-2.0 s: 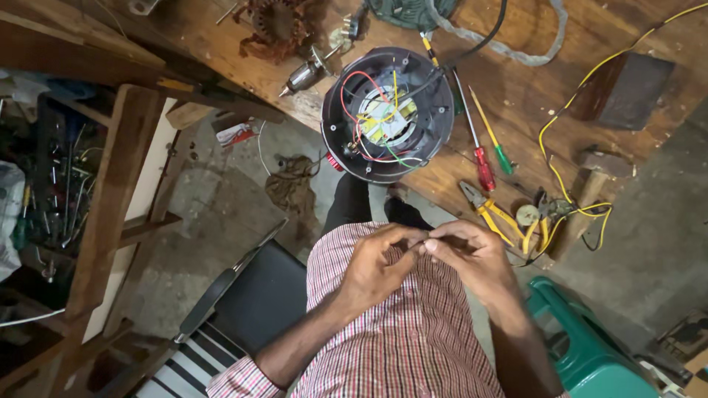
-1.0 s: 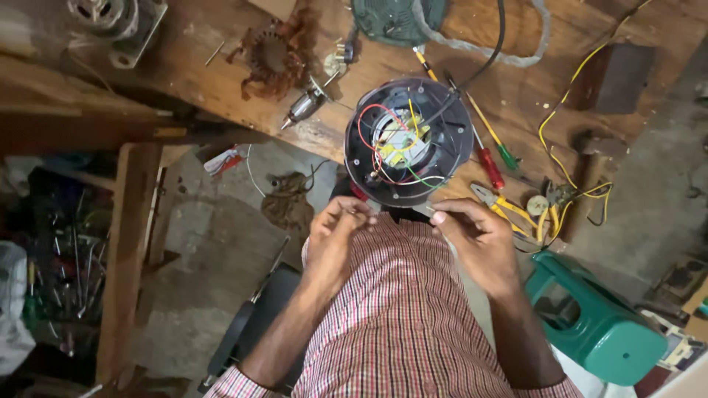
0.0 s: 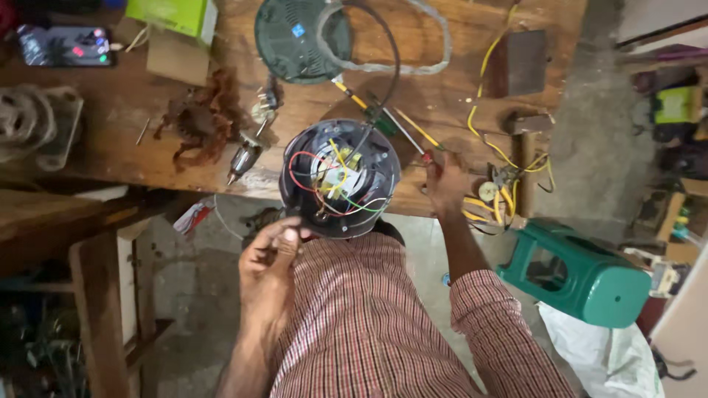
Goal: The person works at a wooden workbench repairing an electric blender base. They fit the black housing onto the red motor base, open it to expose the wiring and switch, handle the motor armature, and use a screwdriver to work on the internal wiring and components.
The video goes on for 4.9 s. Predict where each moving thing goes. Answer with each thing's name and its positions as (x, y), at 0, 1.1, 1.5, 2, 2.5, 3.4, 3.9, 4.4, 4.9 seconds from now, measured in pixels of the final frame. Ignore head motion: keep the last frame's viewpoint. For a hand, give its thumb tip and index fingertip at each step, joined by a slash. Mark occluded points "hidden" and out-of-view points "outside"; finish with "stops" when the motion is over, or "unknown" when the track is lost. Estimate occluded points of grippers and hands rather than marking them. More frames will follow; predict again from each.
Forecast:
green-handled screwdriver with yellow and black shaft: (363, 105) (363, 105) (363, 105) (363, 105) (363, 105) (363, 105) (363, 105) (363, 105) (393, 125)
left hand: (294, 236)/(298, 225) (358, 231)/(360, 223) (354, 299)/(352, 287) outside outside (233, 299)/(244, 297) (270, 318)/(275, 320) (295, 287)/(297, 284) (210, 211)/(206, 195)
right hand: (427, 154)/(440, 145) (394, 318)/(396, 315) (412, 337)/(412, 334) (461, 371)/(458, 364) (408, 343)/(404, 334) (346, 336)/(350, 329) (458, 197)/(461, 187) (406, 143)/(408, 129) (406, 136)/(411, 121)

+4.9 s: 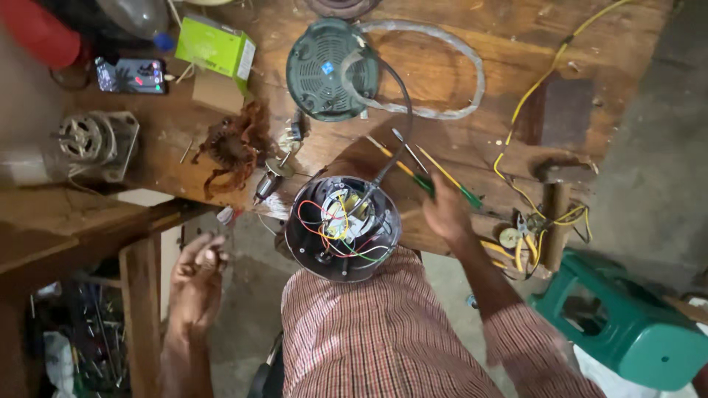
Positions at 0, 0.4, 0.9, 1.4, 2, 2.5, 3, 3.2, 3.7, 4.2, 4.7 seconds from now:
green-handled screwdriver with yellow and black shaft: (407, 171) (435, 287) (396, 305) (381, 308) (380, 324) (376, 313) (377, 302) (375, 285) (363, 250) (363, 247) (361, 241)
small metal screw: hidden hidden (360, 236) (338, 245) (343, 257) (341, 256) (341, 243) (344, 235) hidden hidden hidden
left hand: (217, 250)/(216, 234) (336, 204)/(344, 194) (348, 231)/(362, 223) (329, 238)/(343, 231) (343, 250)/(357, 246) (355, 249)/(371, 251) (354, 252)/(373, 252) (325, 262)/(344, 260) (269, 259)/(281, 254) (256, 256)/(268, 252) (265, 247)/(262, 234)
right hand: (416, 188)/(424, 171) (442, 332)/(452, 307) (392, 347)/(406, 323) (392, 346)/(380, 321) (380, 369)/(395, 362) (373, 356)/(388, 357) (374, 339)/(387, 341) (369, 320)/(382, 317) (354, 273)/(363, 266) (353, 267)/(364, 261) (351, 261)/(364, 251)

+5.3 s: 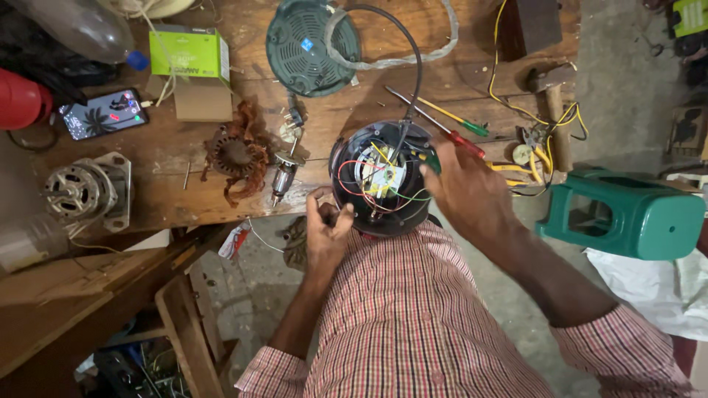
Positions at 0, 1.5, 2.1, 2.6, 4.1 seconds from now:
left hand: (349, 206)/(333, 192) (347, 209)/(337, 176) stops
right hand: (423, 166)/(438, 150) (424, 164)/(440, 151) (427, 160)/(435, 147) (424, 162)/(433, 151) (426, 169)/(429, 171)

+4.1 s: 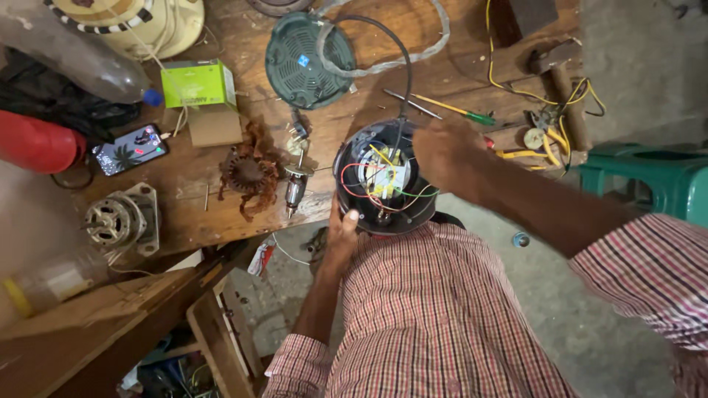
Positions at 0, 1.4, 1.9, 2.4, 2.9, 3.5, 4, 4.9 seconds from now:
green-handled screwdriver with yellow and black shaft: hidden (439, 225) (437, 226) (431, 220) (434, 221) (396, 210) (381, 204) (354, 192)
left hand: (355, 210)/(344, 182) (325, 211)/(310, 190) (347, 201)/(331, 177) (348, 205)/(350, 188) (374, 212)/(388, 197) (384, 230)/(324, 195) (383, 224)/(335, 185) (385, 225)/(336, 185)
right hand: (432, 160)/(436, 162) (459, 247)/(464, 219) (461, 248)/(459, 223) (467, 244)/(469, 223) (469, 249)/(475, 232) (422, 241)/(415, 227) (401, 226)/(395, 215) (374, 218)/(358, 193)

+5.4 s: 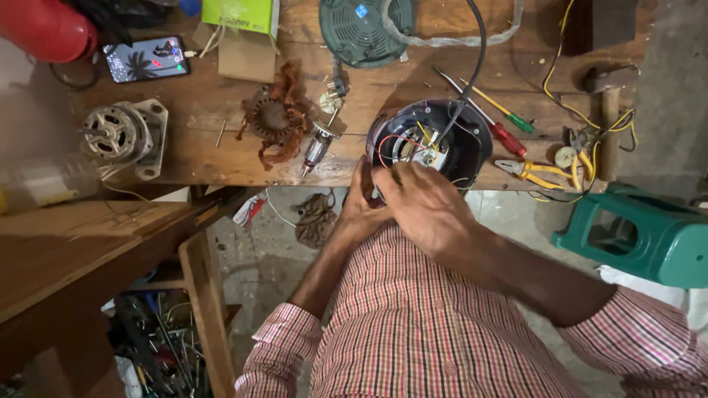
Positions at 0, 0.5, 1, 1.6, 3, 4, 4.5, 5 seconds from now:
left hand: (403, 207)/(366, 155) (401, 207)/(361, 148) (397, 207)/(362, 148) (394, 206)/(362, 146) (397, 206)/(360, 154) (398, 206)/(358, 156) (396, 201)/(359, 154) (395, 194)/(369, 159)
right hand: (394, 198)/(387, 172) (392, 200)/(378, 162) (379, 199)/(376, 165) (371, 196)/(372, 173) (387, 202)/(381, 180) (388, 198)/(391, 191) (381, 195)/(379, 186) (398, 202)/(404, 187)

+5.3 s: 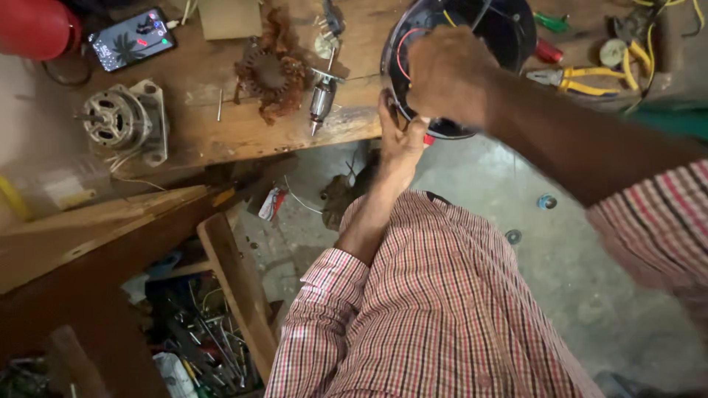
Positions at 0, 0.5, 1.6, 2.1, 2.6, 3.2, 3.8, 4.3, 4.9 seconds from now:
green-handled screwdriver with yellow and black shaft: hidden hidden hidden hidden hidden hidden (594, 85) outside outside
metal motor armature with white fan: (322, 101) (322, 101) (322, 101) (322, 101) (322, 101) (322, 101) (321, 92) outside outside
black and red blender base with exposed wiring: (458, 61) (460, 61) (464, 45) (465, 42) (463, 46) (471, 40) (506, 9) stops
left hand: (424, 115)/(387, 88) (426, 115)/(388, 87) (429, 122)/(386, 94) (432, 113)/(411, 94) (427, 121)/(389, 95) (424, 113)/(385, 88) (340, 84)/(319, 73) outside unknown
right hand: (429, 102)/(435, 90) (423, 93)/(426, 67) (425, 105)/(430, 99) (421, 108)/(426, 107) (418, 109)/(419, 102) (406, 87)/(407, 77) (654, 89)/(630, 86) (634, 43)/(638, 11) outside

